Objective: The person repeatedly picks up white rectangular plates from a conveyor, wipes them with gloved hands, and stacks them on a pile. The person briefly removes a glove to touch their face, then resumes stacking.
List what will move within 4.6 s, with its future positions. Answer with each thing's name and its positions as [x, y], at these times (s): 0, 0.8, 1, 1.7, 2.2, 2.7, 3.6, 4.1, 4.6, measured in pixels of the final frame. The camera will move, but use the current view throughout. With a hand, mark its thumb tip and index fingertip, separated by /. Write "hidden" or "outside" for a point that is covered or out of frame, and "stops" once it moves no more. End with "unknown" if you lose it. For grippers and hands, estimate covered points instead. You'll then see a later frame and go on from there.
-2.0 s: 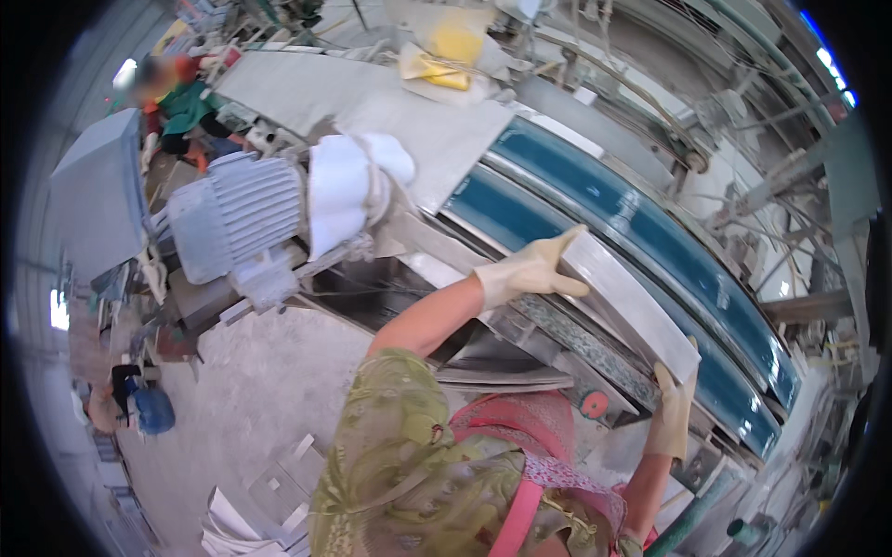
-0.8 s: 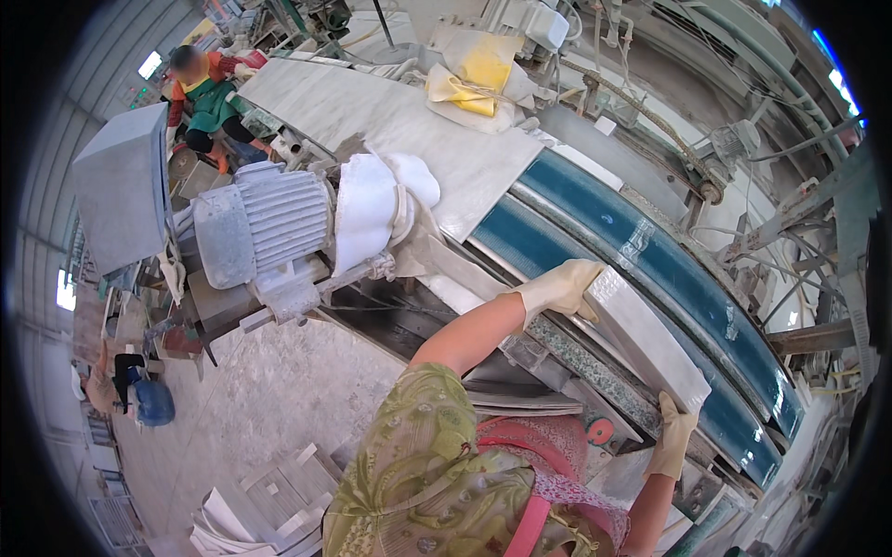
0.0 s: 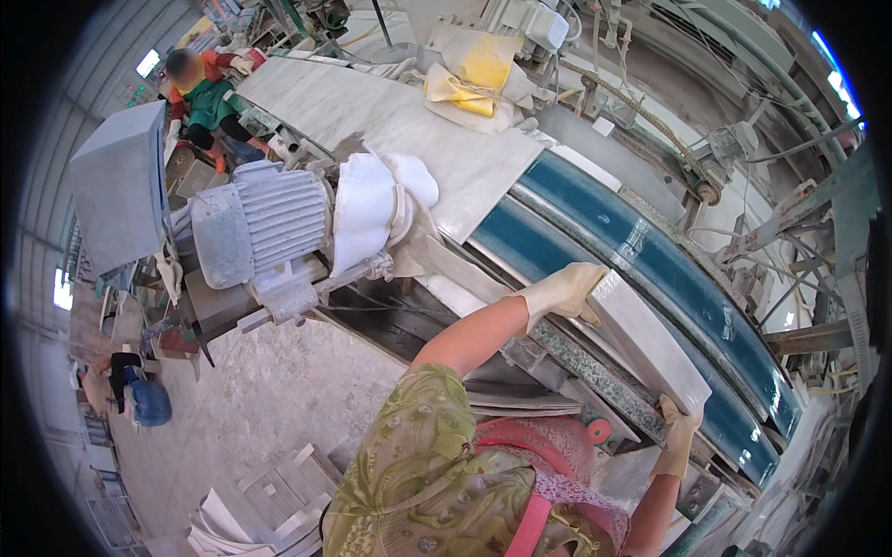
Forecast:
bunch of white rectangular plates: [649, 338] [648, 347] [646, 347] [587, 514] outside outside outside outside outside
left hand: [597, 326]/[604, 287] [596, 326]/[611, 290] [592, 324]/[608, 293] [618, 516]/[624, 505] outside outside outside outside outside
right hand: [663, 394]/[683, 384] [665, 397]/[703, 372] [658, 399]/[681, 379] [589, 540]/[577, 519] outside outside outside outside outside

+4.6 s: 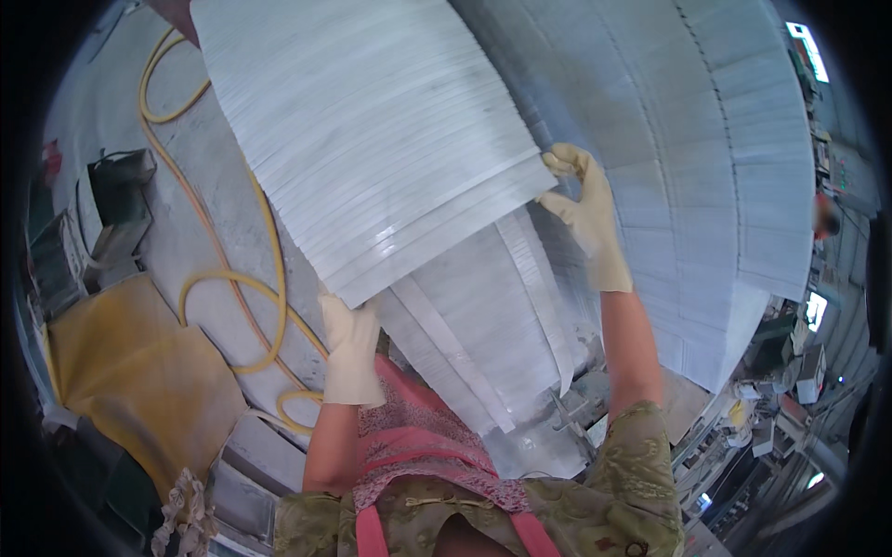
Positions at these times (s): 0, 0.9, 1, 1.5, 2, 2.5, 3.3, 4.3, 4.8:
left hand: [374, 279]/[340, 252] [329, 251]/[335, 228] [306, 258]/[327, 231] [310, 259]/[344, 220] [295, 264]/[317, 237] [331, 374]/[329, 376] [381, 325]/[344, 296] [405, 283]/[337, 259] [352, 253]/[318, 224]
right hand: [549, 177]/[554, 152] [534, 151]/[534, 139] [536, 163]/[539, 144] [545, 150]/[531, 157] [564, 194]/[555, 179] [531, 432]/[540, 429] [617, 238]/[577, 220] [538, 181]/[548, 163] [526, 170]/[525, 132]

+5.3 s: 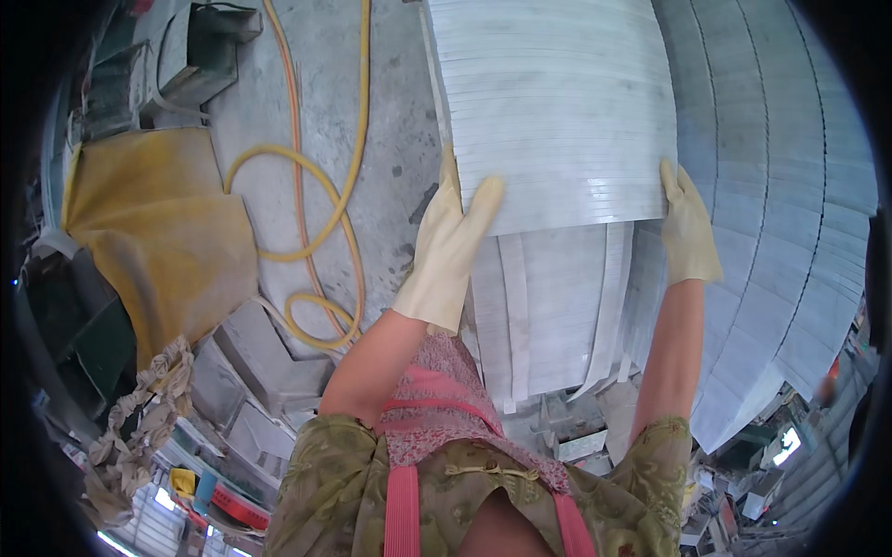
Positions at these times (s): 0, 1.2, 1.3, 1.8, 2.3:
left hand: [501, 181]/[471, 137] [481, 143]/[445, 117] [480, 144]/[445, 118] [472, 142]/[442, 118] [467, 205]/[441, 165]
right hand: [663, 164]/[670, 163] [646, 134]/[657, 141] [647, 128]/[653, 141] [665, 135]/[649, 143] [650, 195]/[664, 185]

